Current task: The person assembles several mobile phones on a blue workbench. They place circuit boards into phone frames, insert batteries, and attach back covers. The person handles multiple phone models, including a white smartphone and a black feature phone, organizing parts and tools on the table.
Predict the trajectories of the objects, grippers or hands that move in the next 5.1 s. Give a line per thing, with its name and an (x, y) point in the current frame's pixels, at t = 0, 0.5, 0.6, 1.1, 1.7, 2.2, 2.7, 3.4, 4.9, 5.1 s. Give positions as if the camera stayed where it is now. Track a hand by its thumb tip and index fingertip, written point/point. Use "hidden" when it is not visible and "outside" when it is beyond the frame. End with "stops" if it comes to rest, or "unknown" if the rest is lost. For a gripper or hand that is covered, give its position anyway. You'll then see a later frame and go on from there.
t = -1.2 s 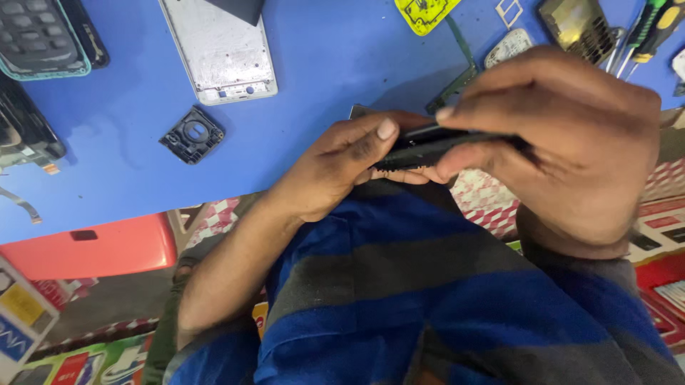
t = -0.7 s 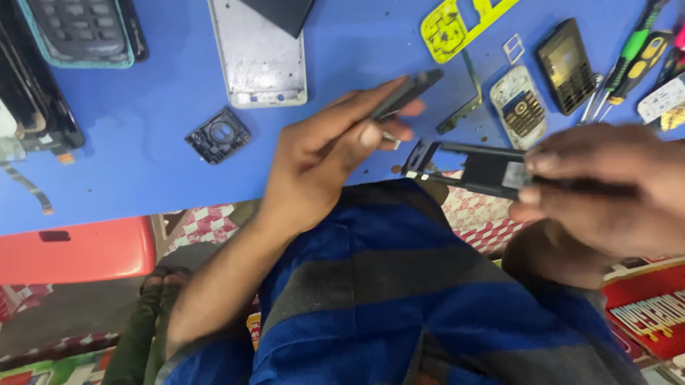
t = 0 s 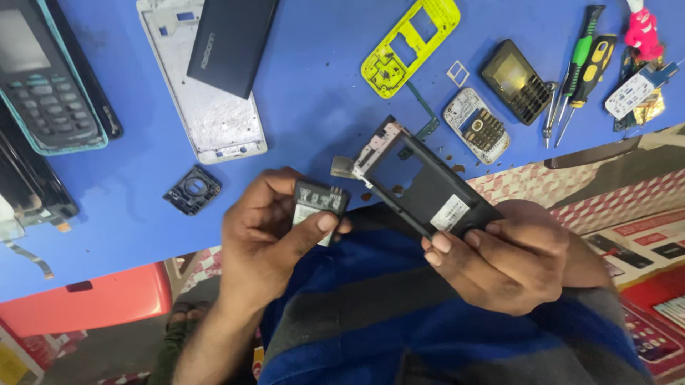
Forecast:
black phone frame: (426, 188) (398, 179) (394, 176) (387, 174) (389, 142) (391, 140) (382, 171) (363, 160) (361, 158) (359, 155)
black Karbonn battery: (319, 211) (356, 212) (353, 205) (355, 192) (351, 165) (382, 152) (385, 175) (367, 166) (362, 160) (361, 158)
left hand: (332, 217)/(317, 194) (365, 207)/(336, 205) (364, 203)/(331, 204) (364, 201)/(337, 195) (356, 191)/(335, 167) (377, 171)/(350, 149) (386, 182)/(355, 155) (365, 177)/(351, 147) (368, 165)/(345, 150) (368, 167)/(344, 153)
right hand: (435, 236)/(431, 250) (412, 230)/(401, 231) (412, 206)/(389, 223) (388, 203)/(391, 178) (407, 163)/(391, 137) (396, 181)/(384, 142) (392, 216)/(384, 158) (381, 200)/(369, 171) (382, 187)/(372, 178) (379, 181)/(377, 177)

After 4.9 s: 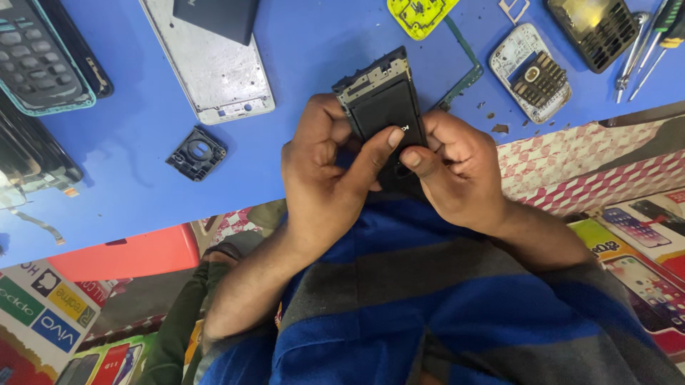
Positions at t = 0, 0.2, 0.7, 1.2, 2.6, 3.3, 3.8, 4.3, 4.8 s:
black phone frame: (385, 120) (384, 117) (399, 119) (326, 142) outside outside outside outside (91, 122)
black Karbonn battery: (387, 123) (386, 120) (399, 124) (321, 148) outside outside outside outside (103, 154)
dark blue Karbonn back cover: (216, 15) (216, 15) (216, 15) (216, 15) (216, 15) (216, 15) (216, 15) (216, 15) outside
left hand: (394, 129)/(367, 110) (394, 132)/(366, 113) (398, 144)/(367, 118) (293, 154)/(273, 131) (45, 68)/outside (73, 86)/outside (55, 79)/outside (1, 104)/outside (150, 165)/(25, 160)
right hand: (408, 155)/(398, 144) (405, 148)/(403, 143) (400, 145)/(398, 128) (391, 152)/(392, 111) (360, 120)/(345, 108) (357, 127)/(345, 119) (360, 126)/(348, 118) (220, 77)/outside (196, 60)/outside

